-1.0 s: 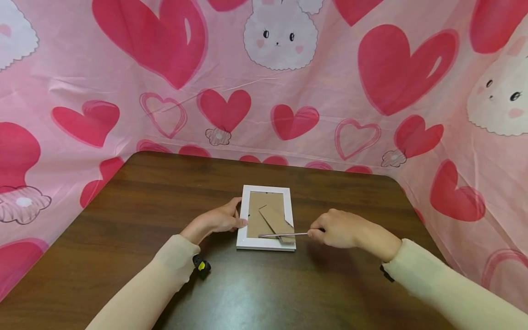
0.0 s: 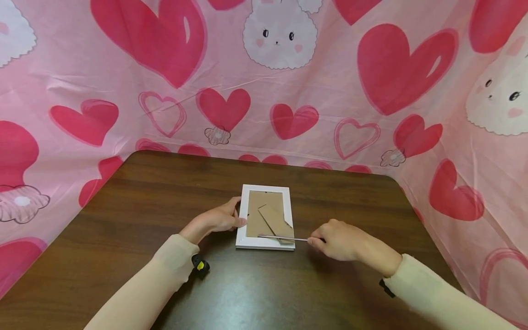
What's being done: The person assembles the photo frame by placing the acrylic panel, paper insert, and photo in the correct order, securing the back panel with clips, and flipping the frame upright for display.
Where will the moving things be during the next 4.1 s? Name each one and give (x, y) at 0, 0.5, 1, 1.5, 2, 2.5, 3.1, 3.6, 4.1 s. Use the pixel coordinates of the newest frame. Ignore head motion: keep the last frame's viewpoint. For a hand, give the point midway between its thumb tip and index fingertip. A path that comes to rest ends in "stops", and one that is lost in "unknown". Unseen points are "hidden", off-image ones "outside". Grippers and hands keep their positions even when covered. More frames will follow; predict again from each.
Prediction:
screwdriver with black and yellow handle: (304, 240) (305, 241) (304, 240) (318, 221) (329, 220) (329, 223) (327, 226) stops
right hand: (315, 250) (313, 253) (313, 249) (328, 231) (338, 229) (339, 232) (335, 235) stops

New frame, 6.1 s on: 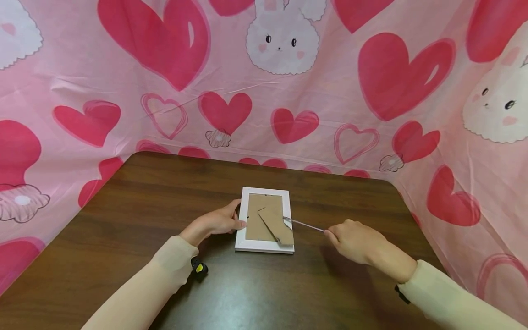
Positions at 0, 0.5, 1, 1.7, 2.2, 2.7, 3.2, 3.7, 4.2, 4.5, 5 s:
screwdriver with black and yellow handle: (324, 231) (323, 231) (323, 231) (323, 232) (323, 231) (322, 227) (321, 228) (322, 230) (325, 230) (330, 220) (339, 209)
right hand: (327, 242) (326, 242) (329, 244) (330, 243) (337, 244) (336, 237) (337, 239) (337, 243) (334, 245) (335, 235) (345, 218)

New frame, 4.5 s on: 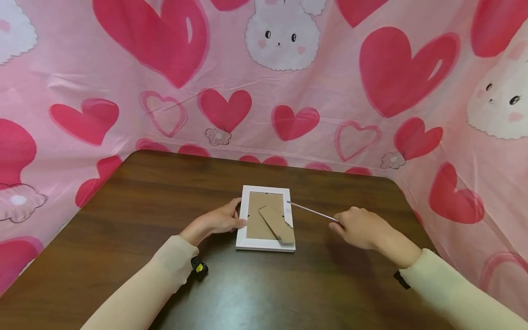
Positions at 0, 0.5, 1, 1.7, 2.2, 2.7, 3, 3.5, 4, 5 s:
screwdriver with black and yellow handle: (332, 218) (340, 207) stops
left hand: (244, 213) (244, 213) (244, 213) (244, 212) (244, 213) (244, 214) (242, 216) (243, 223) (245, 230) (247, 220)
right hand: (337, 233) (346, 216) (344, 210) (343, 210) (342, 209) (323, 194) (310, 186) (295, 183) (289, 191) (285, 192)

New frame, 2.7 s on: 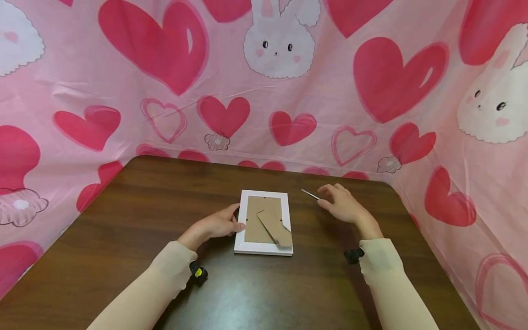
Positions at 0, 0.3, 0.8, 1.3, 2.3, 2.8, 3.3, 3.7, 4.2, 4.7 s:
white photo frame: (264, 221) (264, 221) (264, 221) (264, 221) (262, 216) (259, 209) (255, 205) (253, 202) (252, 200) (258, 201)
left hand: (242, 217) (240, 219) (241, 226) (243, 233) (245, 223) (240, 212) (239, 203) (239, 199) (243, 199) (253, 204)
right hand: (320, 198) (307, 189) (293, 187) (287, 194) (283, 196) (283, 188) (281, 184) (282, 181) (282, 179) (283, 176)

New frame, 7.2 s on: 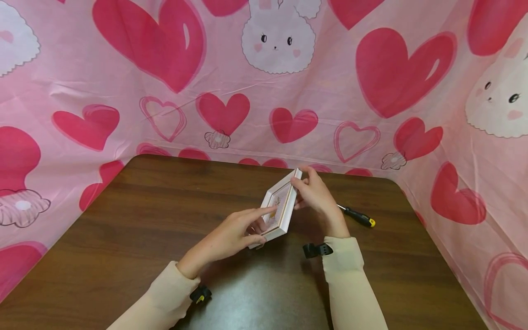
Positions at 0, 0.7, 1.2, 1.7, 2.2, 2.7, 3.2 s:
white photo frame: (277, 206) (275, 211) (271, 213) (271, 215) (269, 215) (268, 214) hidden
left hand: (271, 227) (256, 229) (250, 235) (247, 231) stops
right hand: (295, 174) (298, 181) (294, 189) (291, 195) (289, 200) (287, 201) unknown

